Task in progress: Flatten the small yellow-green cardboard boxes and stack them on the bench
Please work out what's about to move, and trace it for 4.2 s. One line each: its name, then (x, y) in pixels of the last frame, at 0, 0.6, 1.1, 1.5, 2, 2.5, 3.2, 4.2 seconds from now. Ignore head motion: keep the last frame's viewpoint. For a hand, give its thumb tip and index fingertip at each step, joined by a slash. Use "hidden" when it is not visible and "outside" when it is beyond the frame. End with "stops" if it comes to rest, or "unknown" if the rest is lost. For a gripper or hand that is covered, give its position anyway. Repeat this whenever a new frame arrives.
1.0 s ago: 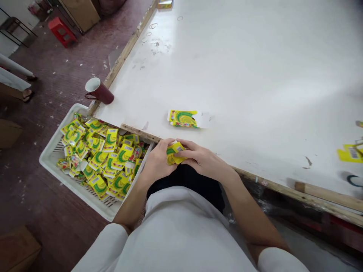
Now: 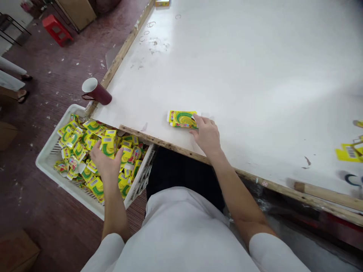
yellow-green cardboard box: (184, 119) (153, 149) (167, 145) (173, 151) (180, 162) (173, 157) (172, 155) hidden
yellow-green cardboard box: hidden (184, 120) (184, 120) (184, 120) (184, 120) (184, 120) (184, 120) (154, 152)
left hand: (124, 147)/(104, 139) (144, 143)/(163, 132) (159, 140)/(161, 144) (180, 164)/(171, 139) (182, 165)/(183, 149) (181, 162)/(175, 146) (174, 162)/(174, 146) (142, 143)/(157, 142)
right hand: (191, 129)/(190, 116) (162, 168)/(165, 157) (177, 150)/(177, 152) (183, 156)/(173, 154) (180, 156)/(175, 136) (178, 162)/(168, 146) (175, 162)/(170, 153) (165, 171)/(166, 168)

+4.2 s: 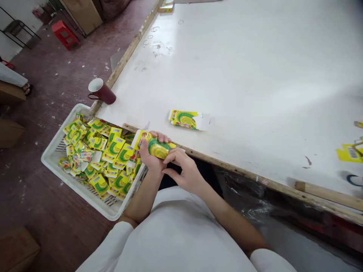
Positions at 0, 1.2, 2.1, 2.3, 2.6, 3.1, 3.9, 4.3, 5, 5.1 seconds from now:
yellow-green cardboard box: (155, 147) (175, 152) (180, 149) (176, 150) (173, 151) (108, 144) stops
yellow-green cardboard box: (185, 119) (185, 119) (185, 119) (185, 119) (185, 119) (183, 121) (171, 142) (169, 142) (183, 153) (182, 156)
left hand: (145, 138)/(159, 138) (181, 164)/(176, 137) (180, 157)/(177, 141) (176, 158)/(176, 142) (177, 159)/(173, 142) (146, 149)/(134, 138) (161, 142)/(169, 134) (155, 143)/(156, 134) (191, 162)/(183, 143) (187, 162)/(185, 148)
right hand: (165, 167)/(167, 163) (182, 157)/(173, 152) (185, 153)/(176, 144) (184, 159)/(175, 152) (175, 159)/(170, 145) (189, 132)/(189, 121) (176, 154)/(177, 141) (186, 145)/(180, 147) (179, 148)/(169, 137) (181, 150)/(171, 135)

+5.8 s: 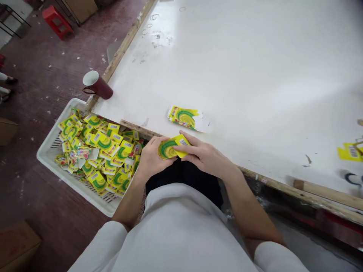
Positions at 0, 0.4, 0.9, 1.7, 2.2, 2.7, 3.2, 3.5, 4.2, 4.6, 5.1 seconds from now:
yellow-green cardboard box: (173, 147) (153, 140) hidden hidden hidden hidden hidden hidden hidden hidden hidden
yellow-green cardboard box: (184, 116) (184, 116) (178, 124) (173, 136) (169, 148) (180, 153) (182, 152) (172, 146) (174, 146) (139, 145) (158, 148)
left hand: (175, 156)/(170, 140) (155, 149)/(146, 135) (155, 151)/(146, 136) unknown
right hand: (182, 155)/(172, 148) (175, 141)/(175, 121) (187, 136)/(191, 129) (174, 147)/(179, 142) (185, 147)/(179, 149) (191, 139)/(172, 135) (186, 137)/(170, 131) (166, 162)/(171, 130) (182, 152)/(176, 147) (181, 132)/(181, 115) (162, 150)/(162, 127)

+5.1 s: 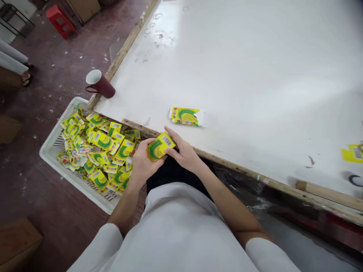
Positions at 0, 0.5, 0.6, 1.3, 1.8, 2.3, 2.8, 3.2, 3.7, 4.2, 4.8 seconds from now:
yellow-green cardboard box: (185, 116) (185, 117) (180, 122) (170, 137) (164, 144) (168, 147) (176, 152) (172, 150) (169, 145) (119, 145) hidden
yellow-green cardboard box: hidden hidden hidden (184, 117) (184, 117) (184, 117) (184, 117) (184, 117) (184, 117) (182, 119) (149, 146)
left hand: (165, 155)/(155, 141) (141, 153)/(133, 145) (169, 149)/(162, 135) (159, 137)/(165, 134) (158, 141)/(163, 144) (180, 157)/(173, 134) (183, 160)/(175, 137) (180, 160)/(170, 137) (172, 154)/(170, 133) (129, 152)/(121, 145) (141, 143)/(156, 137)
right hand: (164, 149)/(164, 126) (191, 128)/(193, 119) (183, 135)/(189, 127) (177, 140)/(177, 137) (170, 150)/(175, 151) (180, 149)/(181, 133) (179, 141)/(171, 130) (178, 154)/(164, 147) (174, 152)/(166, 151) (192, 129)/(190, 121) (159, 166)/(164, 149)

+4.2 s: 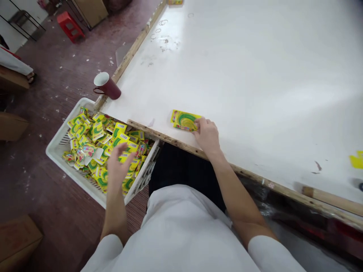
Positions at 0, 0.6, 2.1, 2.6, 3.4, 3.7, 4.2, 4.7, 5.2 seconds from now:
yellow-green cardboard box: (187, 121) (155, 146) (177, 151) (171, 154) hidden hidden hidden hidden hidden
yellow-green cardboard box: hidden (185, 122) (185, 122) (185, 122) (164, 142) (159, 144) (178, 146) (184, 158) (180, 154)
left hand: (134, 153)/(126, 145) (148, 143)/(161, 138) (182, 157)/(172, 139) (172, 161)/(172, 143) (163, 139)/(169, 133) (150, 142)/(160, 138) (167, 164)/(158, 127) (188, 165)/(190, 144) (182, 161)/(175, 141)
right hand: (196, 131)/(194, 124) (164, 166)/(169, 150) (181, 154)/(168, 152) (174, 160)/(168, 153) (175, 154)/(179, 148) (166, 161)/(171, 149) (193, 146)/(186, 149) (181, 152)/(170, 140) (183, 154)/(171, 146)

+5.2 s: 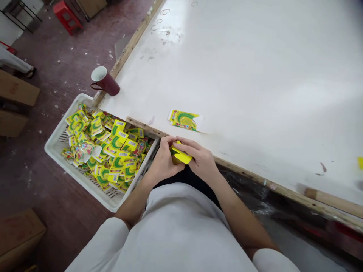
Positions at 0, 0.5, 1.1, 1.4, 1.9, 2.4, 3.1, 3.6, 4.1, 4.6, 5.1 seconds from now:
yellow-green cardboard box: (180, 153) (178, 154) (125, 147) (128, 148) (135, 152) hidden hidden hidden hidden hidden hidden
yellow-green cardboard box: (184, 120) (184, 120) (184, 120) (163, 141) (162, 144) (172, 145) (180, 157) (190, 171) (195, 183) hidden hidden
left hand: (182, 161)/(175, 140) (181, 163)/(177, 139) (133, 148)/(115, 136) (164, 152)/(160, 135) (149, 151)/(165, 141) (176, 167)/(163, 124) (184, 162)/(180, 147) (193, 183)/(188, 152) (197, 194)/(199, 162) (140, 148)/(129, 134) (132, 148)/(127, 142)
right hand: (183, 153)/(171, 145) (181, 162)/(173, 160) (192, 128)/(190, 122) (177, 146)/(180, 139) (168, 158)/(172, 145) (187, 146)/(178, 149) (180, 149)/(177, 131) (193, 178)/(181, 174) (191, 190)/(181, 184) (200, 171)/(198, 154) (207, 165)/(205, 154)

